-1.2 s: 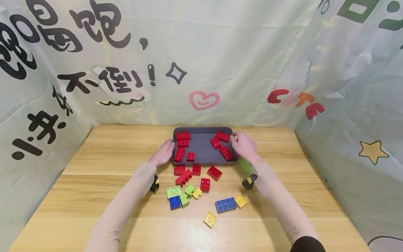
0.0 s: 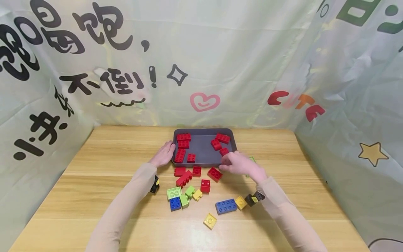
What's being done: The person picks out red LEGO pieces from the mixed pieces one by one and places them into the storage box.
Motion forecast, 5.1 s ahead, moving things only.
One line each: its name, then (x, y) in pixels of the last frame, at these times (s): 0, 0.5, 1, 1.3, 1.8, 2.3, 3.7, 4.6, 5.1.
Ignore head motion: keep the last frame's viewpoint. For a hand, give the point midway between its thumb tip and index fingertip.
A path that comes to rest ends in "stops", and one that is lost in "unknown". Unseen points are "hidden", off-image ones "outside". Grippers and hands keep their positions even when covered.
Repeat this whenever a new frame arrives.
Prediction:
red rectangular LEGO brick: (215, 174) (215, 174) (213, 172) (213, 172) (212, 171) (211, 169) (216, 152) (214, 152) (214, 155)
right hand: (224, 170) (222, 178) (218, 179) (216, 178) (216, 176) (216, 173) (217, 149) (222, 157) (220, 160)

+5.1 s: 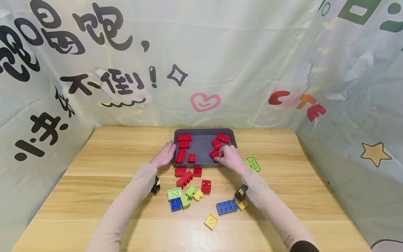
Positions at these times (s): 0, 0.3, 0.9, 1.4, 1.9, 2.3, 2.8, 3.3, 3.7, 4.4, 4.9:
right hand: (221, 160) (221, 155) (235, 143) (238, 143) stops

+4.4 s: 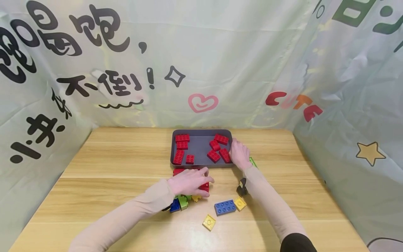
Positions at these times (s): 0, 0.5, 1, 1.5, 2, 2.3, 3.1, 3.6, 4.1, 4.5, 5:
glossy red LEGO brick: (205, 187) (205, 188) (205, 188) (205, 181) (204, 167) (202, 160) (202, 152) (204, 155) (204, 156) stops
left hand: (214, 191) (212, 195) (212, 194) (214, 185) (212, 168) (208, 161) (206, 153) (209, 156) (208, 158) (207, 160) (205, 156)

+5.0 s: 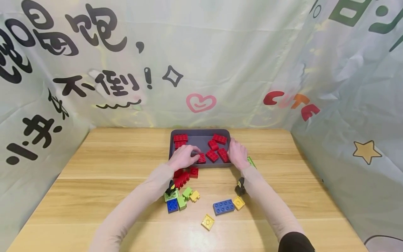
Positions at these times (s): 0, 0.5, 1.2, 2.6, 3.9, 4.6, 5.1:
small square red LEGO brick: (194, 172) (194, 172) (194, 172) (197, 171) (200, 171) (200, 167) (200, 165)
left hand: (204, 156) (198, 156) (198, 166) (204, 171) (204, 172) (206, 166) (205, 166)

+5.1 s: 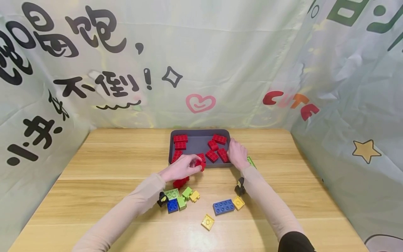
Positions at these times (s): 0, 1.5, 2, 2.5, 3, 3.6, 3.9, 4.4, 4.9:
small square red LEGO brick: (200, 165) (189, 142) (191, 147) (191, 149) stops
left hand: (205, 166) (192, 144) (195, 148) (193, 149) (187, 144) (175, 140) (173, 142) stops
right hand: (235, 146) (235, 146) (235, 146) (235, 146) (234, 146) (235, 146) (234, 146) (234, 138) (202, 156)

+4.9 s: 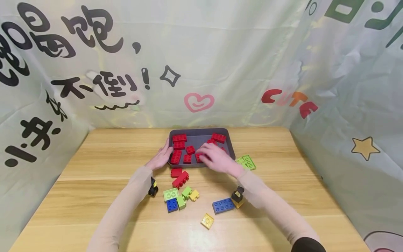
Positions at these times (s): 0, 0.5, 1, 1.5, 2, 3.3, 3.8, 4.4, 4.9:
long red LEGO brick: (181, 180) (181, 180) (181, 180) (180, 180) (180, 181) (186, 161) (194, 136) (200, 137) (200, 140)
right hand: (201, 156) (185, 178) (181, 179) (184, 180) (185, 180) (189, 159) (199, 135) (204, 134) (204, 135)

